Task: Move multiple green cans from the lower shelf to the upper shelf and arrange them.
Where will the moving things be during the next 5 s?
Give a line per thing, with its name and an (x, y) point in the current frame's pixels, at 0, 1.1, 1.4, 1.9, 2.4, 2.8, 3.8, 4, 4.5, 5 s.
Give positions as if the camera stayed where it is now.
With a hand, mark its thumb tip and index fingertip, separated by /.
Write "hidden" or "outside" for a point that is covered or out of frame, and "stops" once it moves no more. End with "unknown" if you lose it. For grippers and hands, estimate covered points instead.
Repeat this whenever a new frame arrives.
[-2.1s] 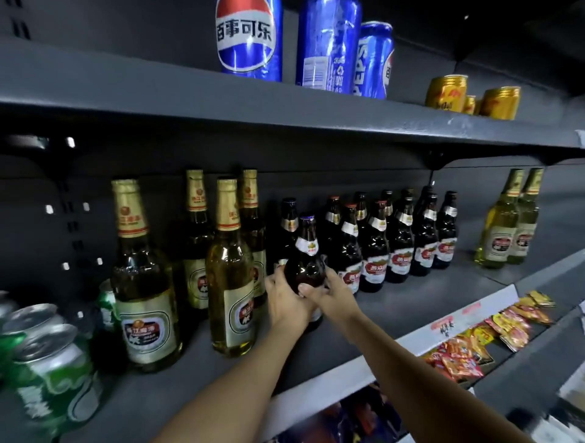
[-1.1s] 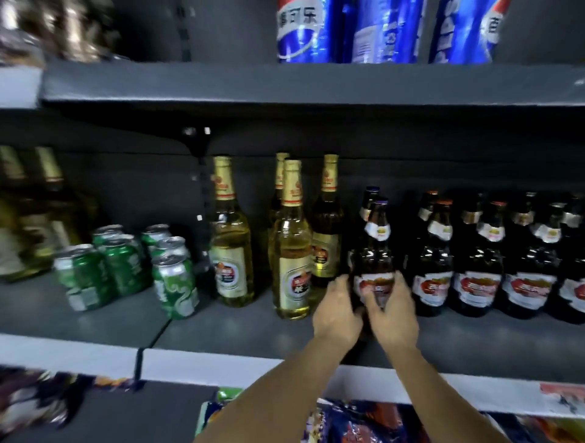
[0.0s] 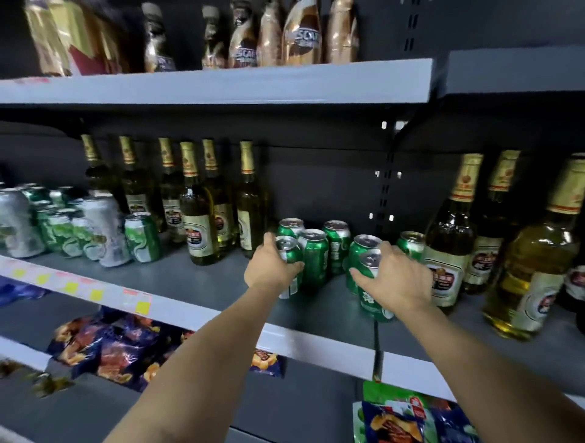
green beer can: (287, 267) outside outside outside outside (9, 203) stops
green beer can: (374, 286) outside outside outside (24, 202) (36, 206) (27, 196) (29, 196) (33, 197) hidden
green beer can: hidden hidden hidden hidden outside outside outside outside (11, 187) hidden
left hand: (301, 262)/(273, 241) outside outside outside (14, 200)/(25, 186) (27, 205)/(41, 187) (2, 190)/(23, 188) outside/(21, 187) (23, 191)/(43, 180) outside
right hand: (352, 263)/(381, 247) outside outside outside/(12, 155) (15, 197)/(39, 188) (30, 203)/(49, 192) (25, 191)/(46, 187) (28, 192)/(49, 187) (35, 193)/(52, 190) outside

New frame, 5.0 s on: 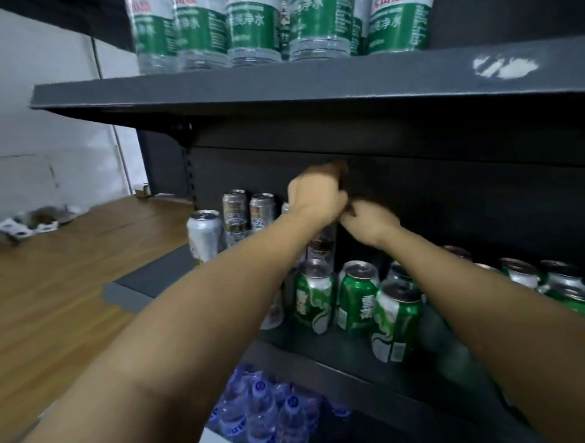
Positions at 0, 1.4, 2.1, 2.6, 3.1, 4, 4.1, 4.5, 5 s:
tall white beer can: (205, 236) (205, 223) (230, 232) (217, 231) stops
tall white beer can: (273, 309) (273, 309) (273, 309) (273, 309) (271, 279) (269, 240) (268, 240) (250, 233) (251, 238)
left hand: (345, 183)/(344, 171) (208, 203)/(211, 207) (223, 238)/(227, 221) (205, 225)/(197, 212) (260, 331)/(281, 291) (254, 260)/(249, 243) (253, 261)/(247, 243) (252, 252)/(250, 239) (322, 314)/(315, 259)
right hand: (344, 215)/(347, 217) (196, 238)/(217, 224) (218, 249)/(229, 228) (232, 200)/(237, 194) (272, 208)/(277, 232) (248, 254)/(270, 242) (247, 255)/(269, 242) (245, 218)/(265, 206) (368, 253)/(374, 242)

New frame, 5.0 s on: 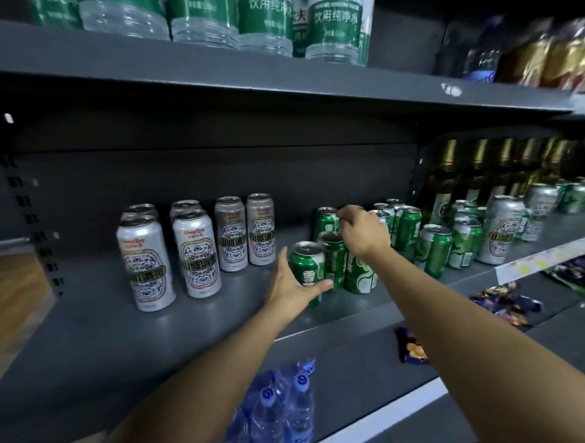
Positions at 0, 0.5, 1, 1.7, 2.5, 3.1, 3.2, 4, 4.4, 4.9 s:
green beer can: (353, 215) (353, 215) (353, 227) (354, 227) (355, 228) hidden hidden hidden (360, 209) (360, 209)
green beer can: (307, 270) (295, 202) (310, 216) (311, 227) (313, 227) (316, 224) (319, 224) (316, 217) stops
green beer can: (333, 259) (333, 259) (333, 259) (333, 259) (333, 259) (333, 259) (333, 259) (324, 249) (318, 240) (334, 239)
green beer can: (361, 271) (361, 271) (361, 271) (361, 271) (361, 271) (361, 271) (361, 271) (361, 271) (361, 264) (370, 251)
left hand: (331, 281)/(285, 246) (312, 207)/(274, 198) (321, 223)/(299, 212) (323, 237)/(298, 218) (322, 230)/(306, 207) (314, 204)/(306, 206) (321, 204)/(313, 209) (325, 253)/(324, 230) (325, 241)/(314, 218) (341, 238)/(333, 220)
right hand: (346, 219)/(338, 211) (378, 201)/(370, 193) (337, 211)/(333, 200) (335, 222)/(334, 203) (334, 222)/(333, 203) (362, 233)/(328, 225) (357, 237)/(332, 226) (337, 198)/(336, 209) (359, 255)/(348, 244) (369, 239)/(357, 218)

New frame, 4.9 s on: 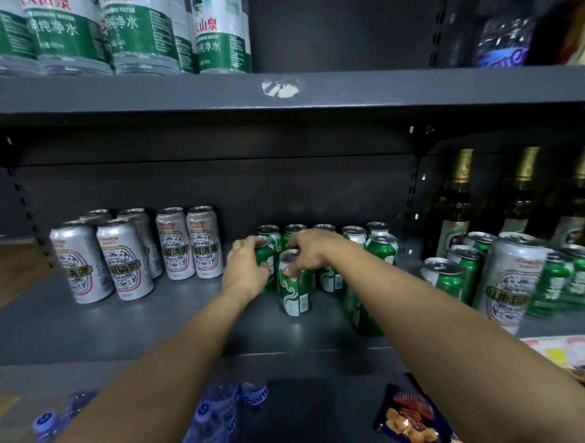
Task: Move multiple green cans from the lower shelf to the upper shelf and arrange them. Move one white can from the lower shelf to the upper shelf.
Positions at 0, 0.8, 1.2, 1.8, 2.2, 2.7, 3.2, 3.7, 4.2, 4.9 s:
tall white beer can: (510, 281) (510, 281) (503, 281) (522, 261) (386, 268) (171, 298) (167, 265) (169, 259) stops
left hand: (263, 263)/(263, 241) (497, 320)/(479, 282) (535, 334)/(488, 286) outside/(498, 287) (431, 333)/(377, 311) (192, 350)/(167, 335) (154, 292)/(149, 290) (163, 280)/(155, 279) (161, 292)/(162, 277) (382, 373)/(374, 337)
right hand: (284, 269)/(291, 242) (557, 280)/outside (511, 258)/(544, 250) (523, 235)/(560, 237) (376, 250)/(410, 251) (127, 303)/(173, 266) (150, 291)/(176, 261) (157, 279)/(180, 254) (155, 279)/(186, 246) (436, 418)/(459, 390)

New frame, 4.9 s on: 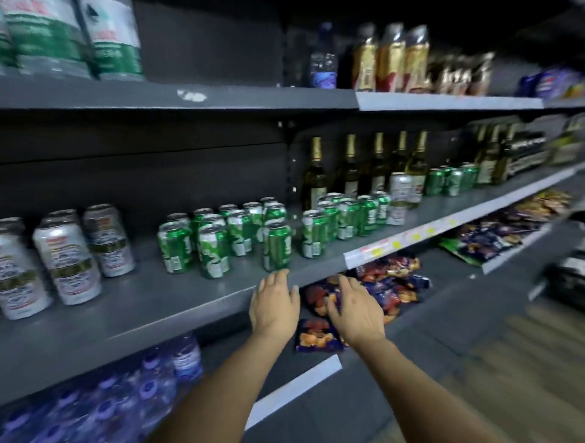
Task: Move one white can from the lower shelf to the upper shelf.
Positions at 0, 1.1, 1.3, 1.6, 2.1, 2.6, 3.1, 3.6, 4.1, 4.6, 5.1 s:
tall white beer can: (399, 198) (399, 198) (399, 198) (399, 197) (405, 196) (417, 206) (354, 240) (226, 279) (141, 248) (125, 246) (117, 248)
left hand: (290, 280)/(281, 264) (412, 221)/(395, 212) (410, 217)/(388, 207) (406, 219)/(387, 208) (412, 218)/(392, 206) (420, 231)/(406, 228) (358, 270)/(336, 264) (239, 316)/(210, 306) (175, 280)/(139, 272) (129, 279)/(119, 273) (115, 284)/(105, 276)
right hand: (322, 293)/(332, 276) (429, 216)/(432, 210) (411, 208)/(415, 205) (397, 201)/(406, 196) (404, 202)/(412, 197) (416, 216)/(421, 208) (353, 253)/(358, 240) (217, 296)/(239, 274) (129, 260)/(152, 241) (123, 276)/(138, 241) (117, 277)/(134, 246)

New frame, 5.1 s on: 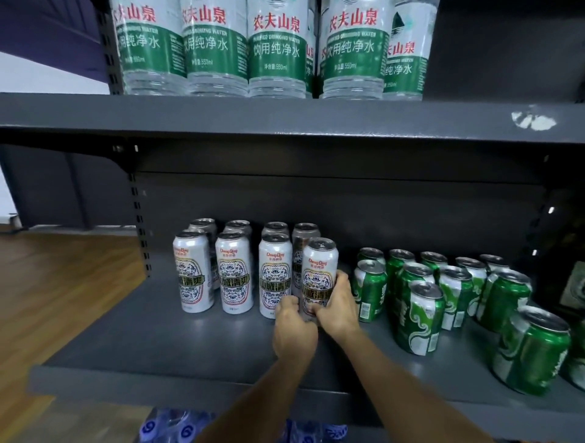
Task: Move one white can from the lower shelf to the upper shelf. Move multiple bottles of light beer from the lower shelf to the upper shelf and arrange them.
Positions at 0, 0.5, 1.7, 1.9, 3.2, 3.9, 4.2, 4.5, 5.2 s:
tall white beer can: (275, 276) (275, 273) (308, 303) hidden hidden hidden hidden hidden hidden
left hand: (305, 314)/(298, 301) (283, 298)/(255, 282) (551, 428)/(510, 388) outside outside outside outside outside outside
right hand: (308, 306)/(329, 277) (304, 300)/(322, 272) outside outside outside outside outside outside outside

